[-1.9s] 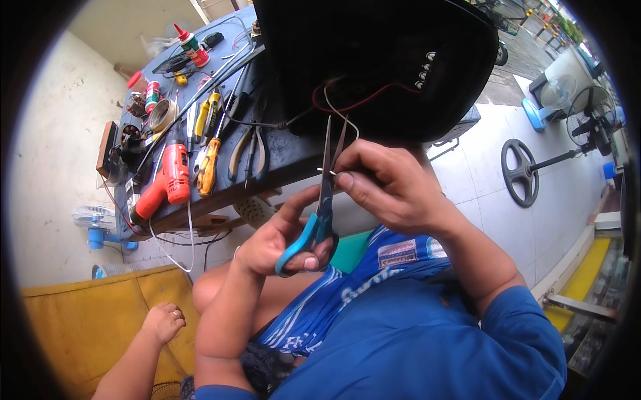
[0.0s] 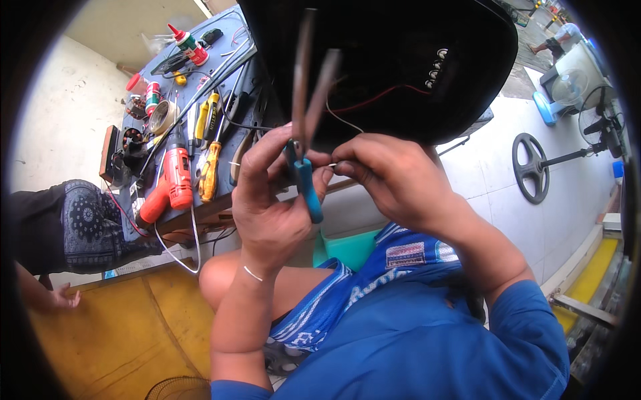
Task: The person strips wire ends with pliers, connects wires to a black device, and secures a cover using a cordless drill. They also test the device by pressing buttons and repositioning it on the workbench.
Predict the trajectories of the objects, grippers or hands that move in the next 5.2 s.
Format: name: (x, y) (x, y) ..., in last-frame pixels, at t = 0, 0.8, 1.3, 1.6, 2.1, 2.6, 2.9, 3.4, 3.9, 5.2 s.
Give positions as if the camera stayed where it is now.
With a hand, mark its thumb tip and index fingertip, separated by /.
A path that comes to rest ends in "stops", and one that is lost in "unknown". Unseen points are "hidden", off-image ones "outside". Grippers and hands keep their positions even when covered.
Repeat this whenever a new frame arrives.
teal-handled scissors: (301, 155) (286, 159) (278, 155) (263, 154) (270, 163) (246, 157) (258, 161) (166, 128) (183, 132) (183, 132)
black fan stand with base: (386, 65) (386, 65) (386, 65) (386, 65) (386, 65) (386, 65) (386, 65) (386, 65) (386, 65) (381, 43)
white wire: (353, 127) (337, 127) (357, 111) (334, 123) (339, 114) (342, 113) (327, 127) (342, 126) (367, 125) (409, 82)
left hand: (324, 179)/(277, 123) (311, 181)/(270, 131) (313, 178)/(267, 134) (307, 185)/(257, 137) (302, 179)/(259, 142) (294, 188)/(243, 138) (301, 180)/(253, 144) (199, 148)/(166, 126) (270, 137)/(256, 119) (403, 100)/(399, 96)
right hand: (344, 170)/(340, 159) (354, 159)/(339, 151) (349, 163)/(347, 163) (350, 160)/(332, 151) (340, 164)/(333, 162) (337, 162)/(327, 158) (336, 166)/(322, 161) (345, 167)/(351, 163) (414, 122)/(392, 114) (443, 109)/(446, 94)

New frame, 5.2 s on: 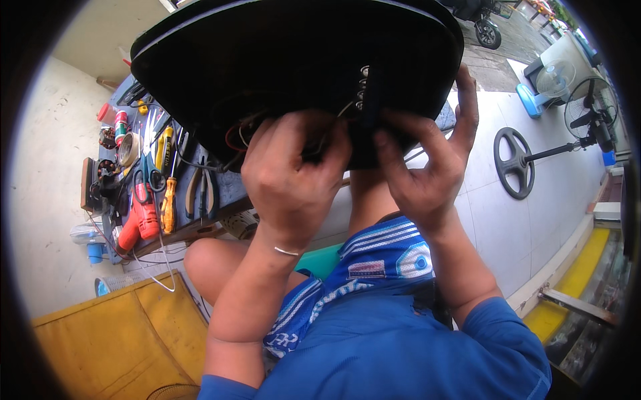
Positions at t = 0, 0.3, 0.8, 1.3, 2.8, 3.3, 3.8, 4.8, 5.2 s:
white wire: (340, 112) (341, 113) (350, 118) (352, 161) (258, 147) (264, 142) (270, 145) (266, 146) (354, 156)
left hand: (335, 132)/(327, 130) (334, 127)/(326, 123) (342, 134)/(341, 137) (337, 178)/(336, 165) (337, 158)/(327, 144) (362, 117)/(359, 110) (338, 98)/(336, 106) (344, 147)/(336, 118) (334, 144)/(332, 137)
right hand: (382, 136)/(386, 119) (377, 136)/(382, 119) (388, 131)/(390, 113) (372, 162)/(375, 152) (358, 127)/(339, 132) (375, 158)/(357, 162) (383, 156)/(368, 160) (374, 152)/(359, 155) (365, 117)/(346, 133)

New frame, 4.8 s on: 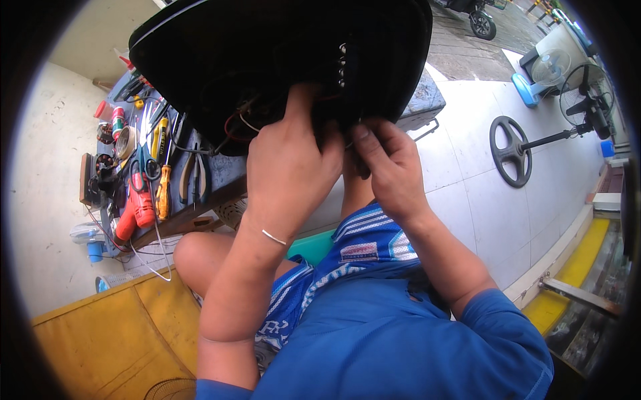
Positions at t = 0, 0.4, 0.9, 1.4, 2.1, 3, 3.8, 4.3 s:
black fan stand with base: (285, 65) (285, 59) (285, 59) (285, 59) (291, 54) (290, 54) (299, 51) (298, 48)
white wire: (252, 127) (334, 129) (327, 128) (327, 130) (328, 118) (341, 113) (342, 99) hidden
left hand: (327, 125)/(318, 98) (313, 118)/(312, 112) (298, 95)/(302, 79) (301, 102)/(305, 83) (317, 85)/(331, 69) (334, 78)/(341, 71) (329, 79)/(331, 66) (331, 76)/(331, 58)
right hand: (356, 127)/(344, 134) (343, 93)/(327, 110) (345, 81)/(326, 105) (347, 82)/(328, 107) (349, 76)/(335, 109) (359, 73)/(339, 95) (346, 101)/(342, 95) (337, 101)/(333, 89)

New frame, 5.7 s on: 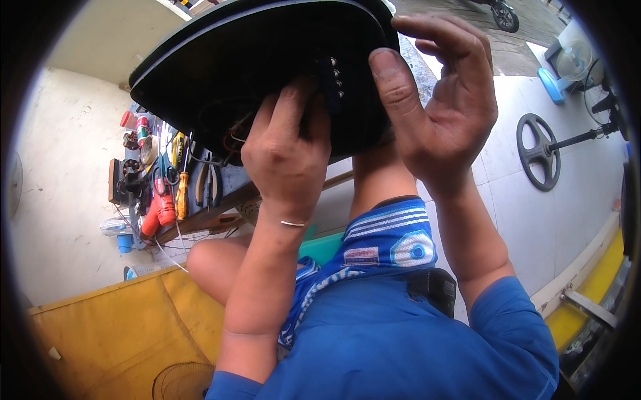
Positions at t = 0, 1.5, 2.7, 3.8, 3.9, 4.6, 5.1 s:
black fan stand with base: (270, 75) (277, 70) (272, 77) (263, 86) (264, 85) (278, 71) (278, 68)
white wire: (240, 139) (313, 107) (309, 105) hidden hidden hidden hidden
left hand: (314, 99)/(310, 82) (311, 107)/(301, 96) (314, 101)/(307, 85) (313, 105)/(307, 106) (312, 105)/(306, 106) (316, 97)/(311, 82) (315, 97)/(309, 85)
right hand: (381, 62)/(404, 26) (327, 34)/outside (389, 117)/(400, 100) (302, 28)/outside (301, 27)/outside (318, 21)/outside (321, 21)/outside

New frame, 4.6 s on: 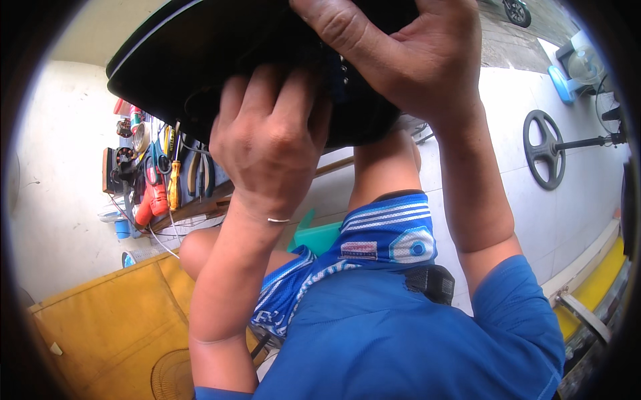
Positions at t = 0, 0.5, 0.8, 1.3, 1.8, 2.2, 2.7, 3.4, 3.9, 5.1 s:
black fan stand with base: (265, 55) (265, 52) (260, 56) (267, 52) (267, 49) (261, 55) (255, 60) (258, 54) (259, 69) (325, 47)
left hand: (313, 83)/(307, 66) (313, 83)/(306, 69) (309, 86)/(299, 66) (311, 89)/(308, 71) (314, 85)/(311, 71) (313, 78)/(304, 77) (307, 89)/(302, 71) (311, 78)/(301, 80) (261, 123)/(242, 99) (190, 120)/(171, 101)
right hand: outside outside outside (318, 0)/outside outside (320, 1)/outside outside outside outside outside

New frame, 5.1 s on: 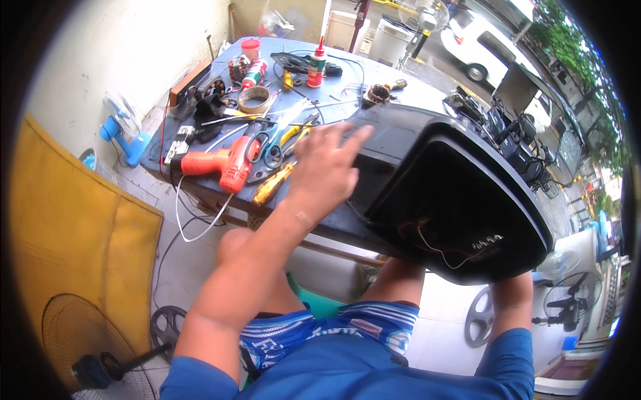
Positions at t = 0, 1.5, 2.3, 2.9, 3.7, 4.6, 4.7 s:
black fan stand with base: (456, 205) (452, 198) (441, 197) (444, 193) stops
black plastic base cover: (386, 135) (344, 111) stops
black power cord with plug: (353, 212) (225, 122) (237, 117) (217, 96) (205, 111) (192, 114) (192, 115)
left hand: (352, 159)/(361, 134) (190, 114)/(185, 104) (211, 127)/(210, 115) (164, 97)/(169, 88) (166, 133)/(168, 134) stops
right hand: (465, 143)/(461, 144) (493, 148)/(511, 135) (477, 186)/(488, 178) (467, 246)/(472, 227) (474, 244)/(476, 224) (602, 172)/(601, 169) (602, 161)/(601, 163)

